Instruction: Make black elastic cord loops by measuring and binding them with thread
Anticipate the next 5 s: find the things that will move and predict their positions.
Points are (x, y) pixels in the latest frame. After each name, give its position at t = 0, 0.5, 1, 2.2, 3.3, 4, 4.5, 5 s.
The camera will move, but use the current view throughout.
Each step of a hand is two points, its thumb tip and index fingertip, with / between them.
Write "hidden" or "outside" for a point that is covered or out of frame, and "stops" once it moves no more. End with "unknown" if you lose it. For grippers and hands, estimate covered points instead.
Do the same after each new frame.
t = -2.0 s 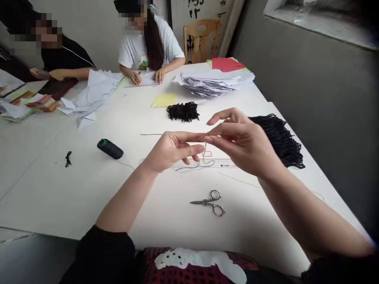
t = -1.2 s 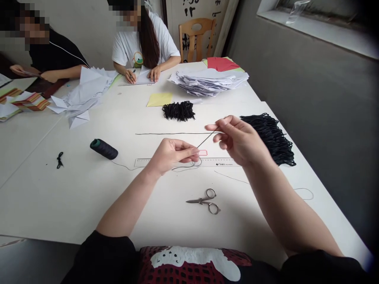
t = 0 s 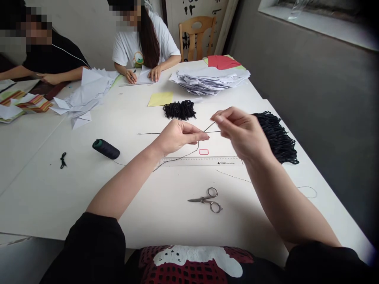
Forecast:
black elastic cord: (197, 147) (231, 122) (229, 127) (223, 132) (189, 159) (182, 158) stops
small metal scissors: (206, 200) (206, 200) (206, 200) (206, 200) (203, 201) (166, 177) stops
thin black thread: (120, 163) (151, 167) (141, 166) (137, 168) hidden hidden hidden hidden
left hand: (210, 136)/(207, 137) (179, 153)/(177, 155) (174, 160)/(172, 162) (166, 169)/(164, 170) (164, 166)/(161, 167) (162, 160)/(160, 162) (163, 161)/(161, 164) (163, 162)/(162, 165)
right hand: (215, 116)/(220, 123) (309, 86)/(312, 90) unknown

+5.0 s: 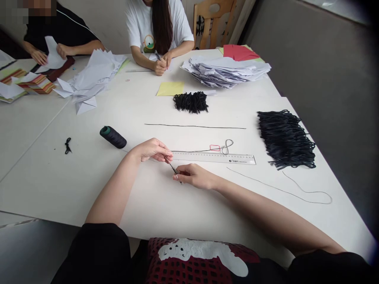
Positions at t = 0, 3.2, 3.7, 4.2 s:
black elastic cord: (207, 150) (222, 149) stops
small metal scissors: (175, 171) (198, 190) stops
black thread spool: (113, 137) (121, 142) stops
thin black thread: hidden (198, 206) (239, 238) (227, 229)
left hand: (175, 155)/(173, 158) (124, 139)/(105, 131) (223, 148)/(224, 156) (207, 146)/(213, 142)
right hand: (173, 178)/(183, 183) (284, 157)/(294, 161) (217, 138)/(218, 145) (212, 141)/(214, 146)

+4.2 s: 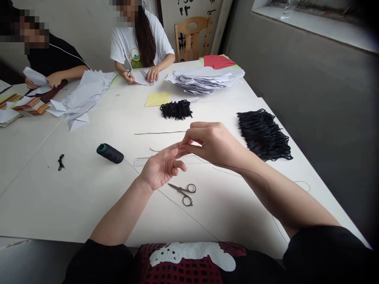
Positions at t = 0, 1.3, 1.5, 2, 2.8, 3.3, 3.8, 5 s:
black elastic cord: (155, 151) (155, 151) (155, 151) (155, 151) (191, 150) (194, 154) (189, 158) (190, 161)
thin black thread: (198, 222) (157, 186) (157, 186) (160, 184) (160, 180) (138, 171) stops
left hand: (181, 150)/(185, 146) (184, 160)/(180, 164) (178, 160)/(175, 165) (181, 148)/(181, 151) (172, 141)/(171, 140) (185, 145)/(186, 146) (182, 145)/(185, 147) (184, 149)/(188, 154)
right hand: (183, 146)/(186, 150) (189, 153)/(191, 155) (195, 146)/(196, 148) (204, 139)/(203, 141) (210, 151)/(205, 151) (189, 141)/(192, 149) (186, 147)/(186, 151) (182, 146)/(187, 151)

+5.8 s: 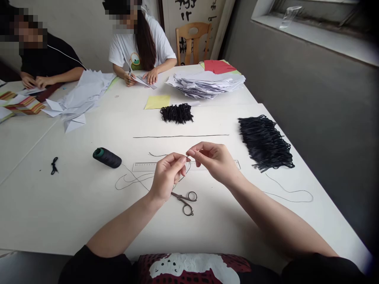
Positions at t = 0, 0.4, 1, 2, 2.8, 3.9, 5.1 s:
black elastic cord: (189, 168) (183, 171) (183, 174) (184, 175) (188, 169) (187, 172) (215, 142)
thin black thread: (134, 180) (134, 179) (134, 180) (134, 180) (134, 180) (134, 180) (158, 199)
left hand: (185, 156)/(188, 163) (184, 157)/(184, 166) (182, 157)/(182, 166) (183, 157)/(180, 169) (184, 157)/(183, 165) (183, 158)/(182, 168) (177, 164)/(173, 171)
right hand: (186, 152)/(189, 156) (184, 158)/(183, 159) (186, 154)/(184, 159) (186, 153)/(182, 158) (191, 147)/(184, 149) (184, 158)/(185, 161) (277, 110)/(286, 113)

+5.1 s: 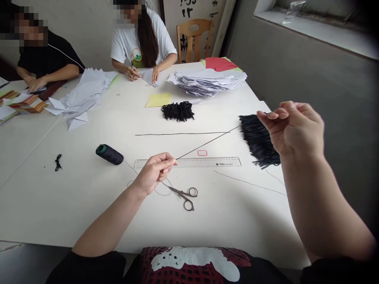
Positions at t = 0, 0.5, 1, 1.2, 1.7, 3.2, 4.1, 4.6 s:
black elastic cord: (216, 138) (231, 140) (236, 132) (211, 153) (199, 154) (198, 155) (193, 154) (189, 157)
small metal scissors: (185, 196) (185, 196) (185, 196) (185, 196) (184, 195) (187, 187) (188, 198) (188, 198)
thin black thread: (160, 193) (160, 193) (160, 193) (160, 193) (161, 193) (161, 194) (156, 180) (156, 180)
left hand: (178, 160)/(174, 167) (185, 176)/(184, 181) (184, 167)/(183, 171) (181, 158)/(180, 162) (175, 149)/(175, 154) (182, 158)/(182, 163) (153, 156)/(153, 158) (139, 160)/(138, 162)
right hand: (277, 106)/(286, 109) (309, 98)/(314, 96) unknown

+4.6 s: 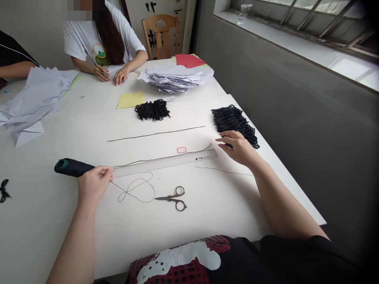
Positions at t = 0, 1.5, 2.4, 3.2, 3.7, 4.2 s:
black elastic cord: (169, 157) (167, 157) (169, 157) (179, 156) stops
left hand: (114, 170)/(113, 172) (109, 170)/(109, 173) (91, 180)/(90, 179) (127, 187)/(120, 174) stops
right hand: (218, 145)/(215, 143) (214, 156)/(214, 150) (218, 153)/(216, 144) (129, 171)/(120, 168) (122, 177)/(117, 169) (134, 173)/(127, 168)

